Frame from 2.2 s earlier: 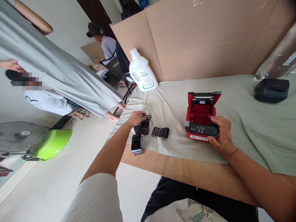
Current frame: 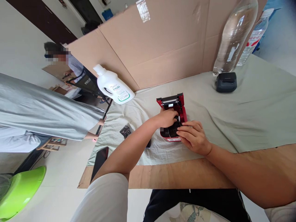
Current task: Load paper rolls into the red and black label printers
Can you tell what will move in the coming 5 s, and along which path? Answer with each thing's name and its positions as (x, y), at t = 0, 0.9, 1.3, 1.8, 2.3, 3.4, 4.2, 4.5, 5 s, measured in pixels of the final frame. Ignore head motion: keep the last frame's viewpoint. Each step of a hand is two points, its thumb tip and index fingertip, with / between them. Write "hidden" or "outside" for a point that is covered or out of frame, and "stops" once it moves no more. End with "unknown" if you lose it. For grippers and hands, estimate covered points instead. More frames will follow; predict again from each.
red label printer with black lid: (173, 120) (173, 123) (174, 122) (174, 122) (176, 122) (127, 104) stops
small black label printer: (226, 82) (226, 82) (226, 82) (226, 82) (226, 82) (226, 82) (227, 81) (222, 83) (176, 120)
left hand: (176, 120)/(177, 118) (159, 118)/(162, 105) (166, 135)/(165, 123) (166, 135)/(165, 125) unknown
right hand: (180, 135)/(176, 134) (178, 136)/(177, 134) (176, 137)/(177, 125) (176, 136)/(178, 122) (191, 120)/(185, 115) (179, 132)/(178, 125) (206, 88)/(213, 79) (213, 84)/(231, 77) (175, 129)/(182, 112)

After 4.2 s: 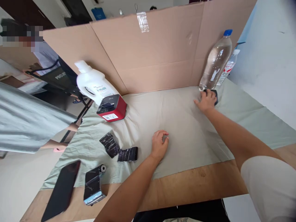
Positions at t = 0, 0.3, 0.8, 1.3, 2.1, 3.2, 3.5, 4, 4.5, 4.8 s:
small black label printer: (211, 97) (206, 97) (166, 130) stops
left hand: (166, 137)/(168, 135) (168, 138)/(170, 137) (159, 133)/(160, 125) (161, 131)/(161, 125) (160, 133)/(164, 119) (161, 132)/(164, 122) (158, 128)/(160, 124) (171, 129)/(170, 130) (169, 128)/(170, 123) (169, 127)/(170, 123)
right hand: (194, 101)/(200, 94) (200, 98)/(214, 94) (166, 138)/(173, 122) (167, 146)/(169, 130) (170, 144)/(169, 131) (165, 146)/(171, 127) (165, 146)/(173, 124) stops

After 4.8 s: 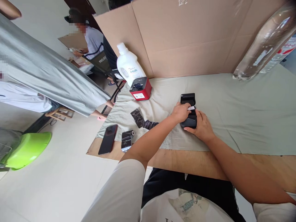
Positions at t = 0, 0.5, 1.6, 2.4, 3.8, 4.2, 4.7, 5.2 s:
small black label printer: (188, 113) (189, 114) (194, 106) (190, 110) (189, 115) (185, 112) (244, 87) (247, 88)
narrow black crinkled paper roll: (150, 125) (150, 125) (190, 126) (192, 118) (188, 119) hidden hidden hidden
white paper roll with dark end: (191, 109) (145, 132) hidden hidden (140, 141) stops
left hand: (190, 111)/(191, 108) (147, 133)/(147, 129) (187, 129)/(190, 114) (196, 108)/(188, 112) (182, 117)/(185, 110) (173, 111)/(175, 109) (189, 125)/(190, 117) (147, 90)/(148, 90)
right hand: (184, 127)/(195, 110) (184, 126)/(195, 109) (185, 126)/(193, 109) (196, 121)/(196, 116) (183, 125)/(192, 112) (180, 121)/(185, 105) (236, 90)/(252, 82) (166, 92)/(168, 83)

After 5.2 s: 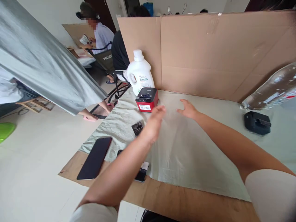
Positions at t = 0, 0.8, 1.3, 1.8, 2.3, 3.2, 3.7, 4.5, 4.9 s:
red label printer with black lid: (147, 99) (166, 104) (204, 141) (204, 142) (202, 141) (208, 140) (206, 141) stops
black paper roll with loose end: (138, 128) (138, 128) (138, 128) (138, 128) (138, 128) (138, 128) (138, 128) (138, 128) (185, 156)
black paper roll with loose end: hidden hidden hidden hidden (205, 150) (205, 144) (218, 142) (131, 140) (131, 140)
left hand: (163, 108)/(163, 107) (160, 106)/(159, 103) (199, 150)/(193, 139) (194, 143)/(200, 132) (196, 143)/(189, 120) (205, 142)/(204, 139) (211, 142)/(212, 133) (137, 131)/(137, 123) (194, 156)/(193, 146)
right hand: (176, 110)/(180, 100) (164, 122)/(178, 106) (204, 165)/(225, 152) (220, 159)/(214, 149) (206, 159)/(211, 155) (215, 164)/(226, 141) (212, 163)/(222, 143) (212, 162)/(219, 143) (208, 162)/(219, 142)

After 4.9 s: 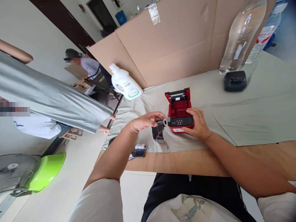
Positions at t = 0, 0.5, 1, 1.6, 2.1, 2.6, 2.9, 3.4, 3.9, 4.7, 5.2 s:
red label printer with black lid: (180, 113) (179, 112) (180, 112) (180, 115) (180, 114) (180, 115) (180, 117) (146, 99) (134, 100) stops
black paper roll with loose end: (160, 129) (178, 119) (179, 119) (179, 120) (179, 120) (179, 120) (179, 122) hidden hidden hidden hidden
left hand: (159, 125)/(165, 120) (181, 115)/(183, 113) (176, 97)/(174, 91) (171, 121)/(175, 114) (170, 121)/(172, 116) (169, 122)/(169, 112) (173, 125)/(168, 114) (135, 100)/(140, 100) (122, 102)/(125, 103) (171, 114)/(171, 114) (176, 115)/(175, 114)
right hand: (181, 128)/(185, 110) (180, 128)/(182, 118) (181, 127)/(182, 123) (181, 128)/(183, 116) (180, 126)/(184, 115) (195, 112)/(193, 109) (194, 113)/(187, 111) (185, 122)/(183, 119) (184, 124)/(182, 121) (190, 109)/(190, 105) (221, 85)/(234, 74)

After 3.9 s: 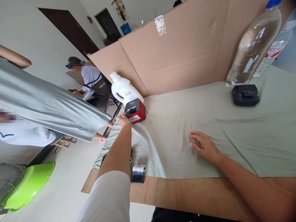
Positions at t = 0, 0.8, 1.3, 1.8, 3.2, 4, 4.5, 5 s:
small black label printer: (246, 95) (246, 95) (239, 94) (183, 129) (189, 136) (189, 137) (189, 136) (188, 142)
left hand: (121, 113)/(124, 114) (177, 131)/(176, 130) (181, 131)/(180, 130) (175, 131)/(175, 123) (181, 134)/(180, 122) (180, 137)/(182, 124) (181, 134)/(182, 124) (180, 129)/(181, 130)
right hand: (191, 143)/(188, 138) (198, 124)/(198, 120) (231, 99)/(245, 88) (181, 139)/(185, 122) (189, 136)/(194, 122) unknown

